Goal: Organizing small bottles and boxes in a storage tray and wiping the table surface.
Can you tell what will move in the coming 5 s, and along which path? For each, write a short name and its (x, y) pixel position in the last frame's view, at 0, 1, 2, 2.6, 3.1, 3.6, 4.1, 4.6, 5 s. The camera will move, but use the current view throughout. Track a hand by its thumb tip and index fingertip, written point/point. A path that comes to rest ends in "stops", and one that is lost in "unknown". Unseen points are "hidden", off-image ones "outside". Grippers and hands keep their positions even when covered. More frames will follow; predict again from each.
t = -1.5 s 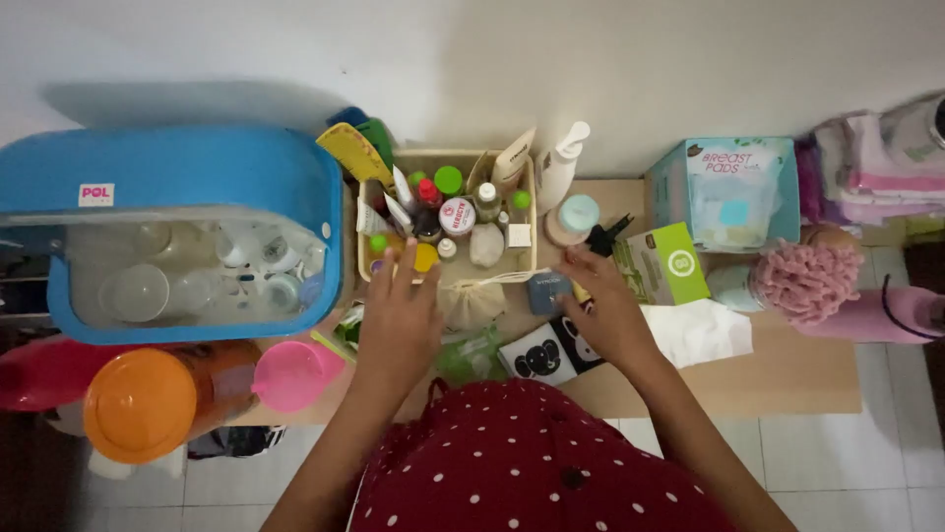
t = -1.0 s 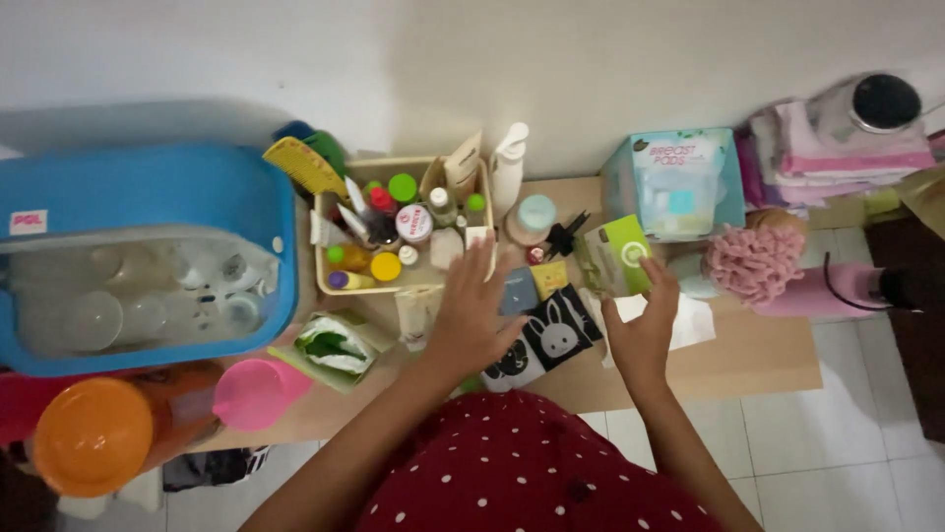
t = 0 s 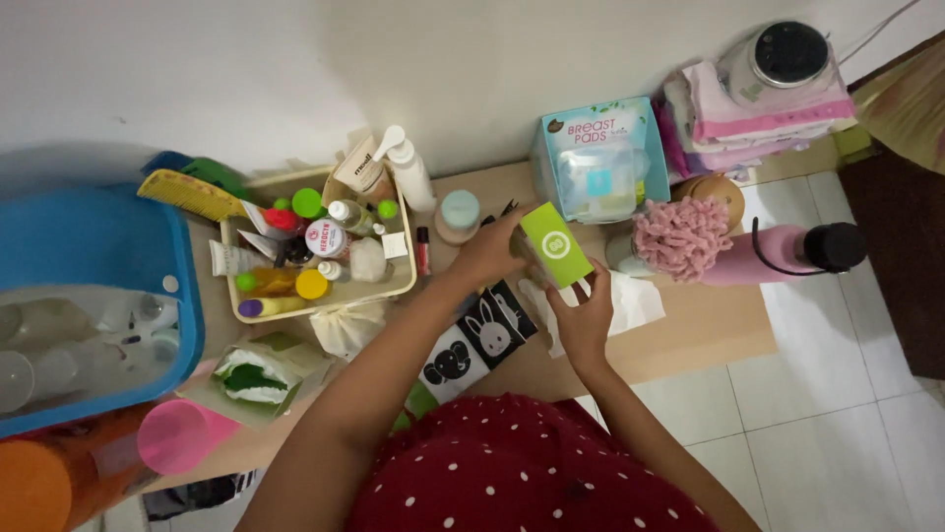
green cardboard box: (554, 247) (419, 332) (327, 412) (339, 398) (338, 395) (331, 380) stops
left hand: (535, 265)/(535, 205) (429, 338)/(380, 266) (351, 434)/(315, 381) (348, 403)/(344, 371) (350, 398)/(343, 366) (393, 377)/(368, 333) (471, 280)/(448, 228) (456, 214)/(440, 203) (451, 210)/(440, 209)
right hand: (546, 286)/(584, 259) (466, 346)/(485, 288) (412, 395)/(392, 342) (392, 387)/(364, 349) (394, 384)/(368, 341) (438, 328)/(414, 297) (464, 256)/(465, 210) (456, 193)/(468, 179) (450, 186)/(457, 191)

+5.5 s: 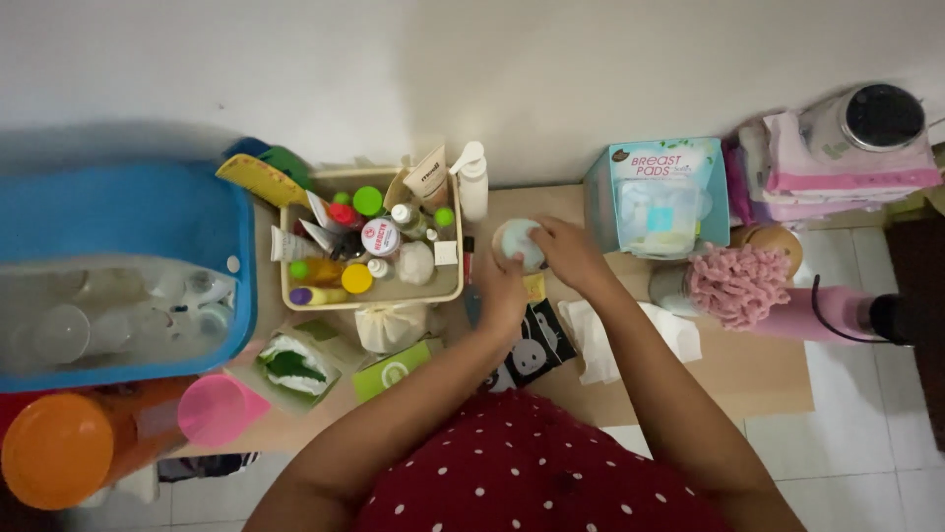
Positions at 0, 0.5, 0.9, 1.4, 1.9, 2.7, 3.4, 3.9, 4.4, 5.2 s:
round jar with pale blue lid: (518, 244) (492, 296) (483, 301) (479, 306) (465, 314) stops
yellow squeeze tube: (534, 287) hidden hidden hidden hidden hidden (526, 283) (553, 297) (567, 270) (502, 268)
left hand: (517, 246)/(494, 231) (493, 305)/(467, 300) (486, 304)/(466, 302) (480, 304)/(461, 314) (469, 306)/(449, 321) (541, 283)/(521, 278) (550, 293)/(512, 288) (550, 298)/(538, 283) (553, 272)/(550, 255) (473, 268)/(481, 244)
right hand: (529, 220)/(529, 216) (499, 279)/(500, 267) (488, 288)/(488, 278) (480, 282)/(479, 273) (467, 298)/(465, 287) (555, 264)/(554, 260) (539, 291)/(542, 286) (560, 293)/(565, 279) (577, 277)/(583, 253) (518, 276)/(524, 252)

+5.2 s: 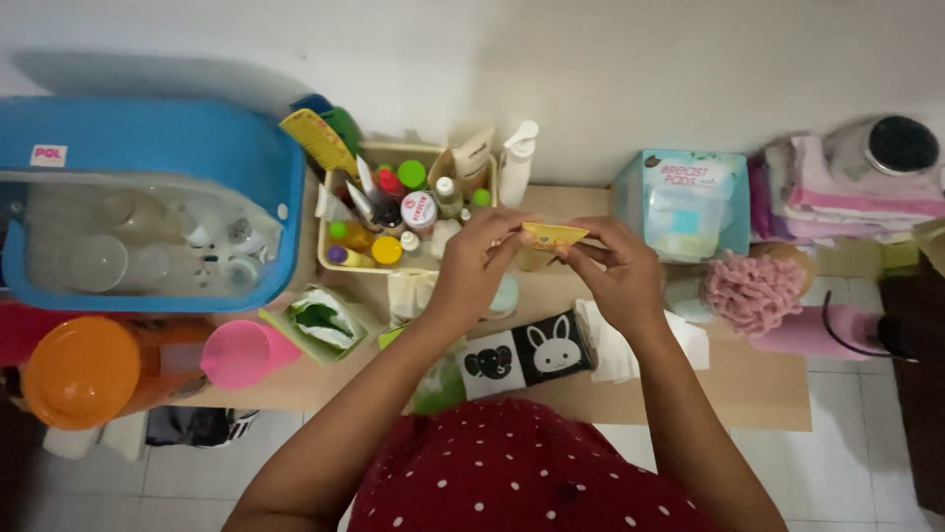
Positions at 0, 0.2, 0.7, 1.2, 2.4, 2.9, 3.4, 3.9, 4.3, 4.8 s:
yellow squeeze tube: (549, 238) (513, 234) (486, 241) (482, 258) hidden (462, 260) stops
black hair clip: (567, 242) (567, 242) (567, 242) (567, 242) (567, 242) (567, 242) (560, 246) (579, 270) (672, 207) (690, 157)
left hand: (526, 232)/(535, 211) (485, 221)/(497, 200) (451, 224)/(462, 209) (451, 241)/(464, 235) (506, 272)/(511, 258) (567, 272)/(573, 258) (553, 266)/(554, 267) (568, 274)/(567, 278) (649, 204)/(653, 193) (664, 150)/(657, 138)
right hand: (561, 249)/(570, 227) (518, 243)/(528, 220) (487, 241)/(491, 222) (485, 252)/(484, 238) (554, 269)/(553, 260) (602, 274)/(602, 265) (568, 262)/(561, 239) (597, 280)/(593, 271) (702, 220)/(696, 201) (715, 153)/(736, 134)

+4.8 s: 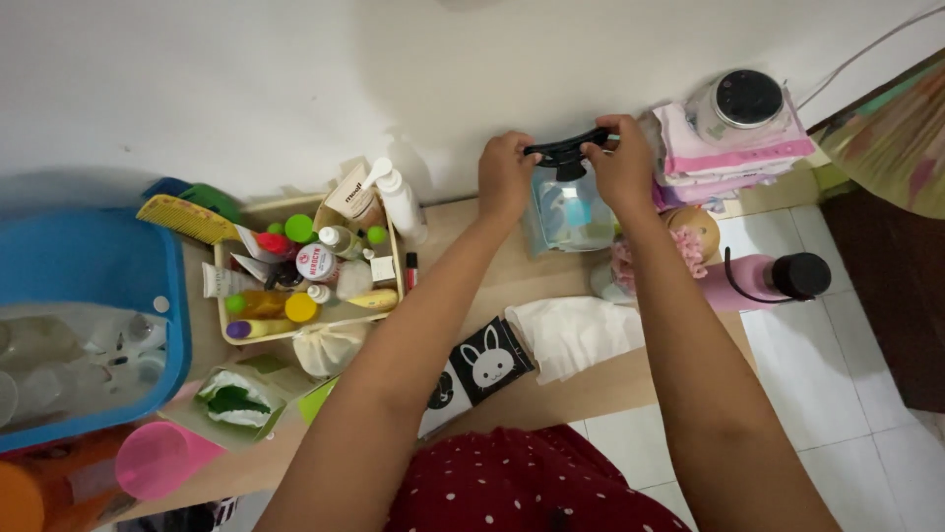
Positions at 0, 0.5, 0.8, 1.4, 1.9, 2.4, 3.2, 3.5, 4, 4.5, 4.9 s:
small round red tin: hidden hidden hidden hidden (472, 279) (445, 275) (387, 266) (326, 294) (309, 304) stops
left hand: (538, 153)/(529, 142) (535, 158)/(529, 148) (528, 164)/(523, 153) (477, 241)/(479, 217) (458, 264)/(460, 268) (456, 262)/(460, 279) (349, 286)/(356, 287) (275, 311)/(284, 316) (276, 330)/(277, 332) (283, 328)/(287, 334) (297, 331)/(304, 332)
right hand: (587, 144)/(601, 122) (580, 150)/(595, 133) (581, 156)/(600, 135) (500, 233)/(499, 215) (464, 298)/(469, 272) (461, 290)/(464, 283) (368, 291)/(368, 265) (306, 321)/(297, 291) (283, 324)/(277, 308) (283, 317)/(287, 312) (301, 310)/(309, 311)

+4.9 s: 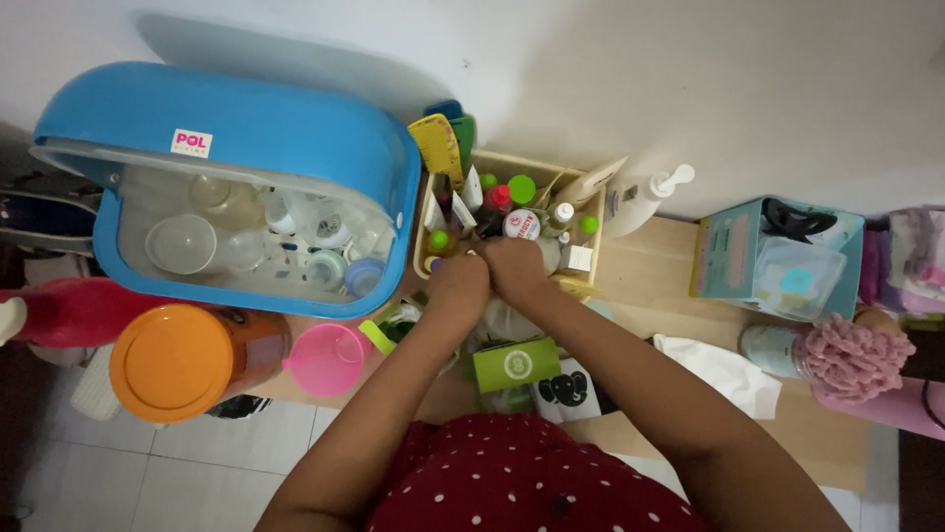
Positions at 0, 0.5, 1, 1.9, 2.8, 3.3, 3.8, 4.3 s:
red lip gloss with black cap: hidden hidden hidden hidden hidden (639, 260) (635, 248) (527, 253)
left hand: (476, 279)/(475, 281) (471, 282)/(473, 287) (476, 284)/(475, 277) (613, 280)/(629, 271) (614, 286)/(610, 268) (622, 278)/(621, 282) (599, 251)/(603, 248) (514, 259)/(521, 258)
right hand: (490, 262)/(495, 265) (491, 265)/(497, 266) (519, 263)/(511, 246) (651, 280)/(647, 266) (582, 265)/(585, 247) (624, 271)/(627, 251) (630, 253)/(633, 236) (530, 262)/(528, 241)

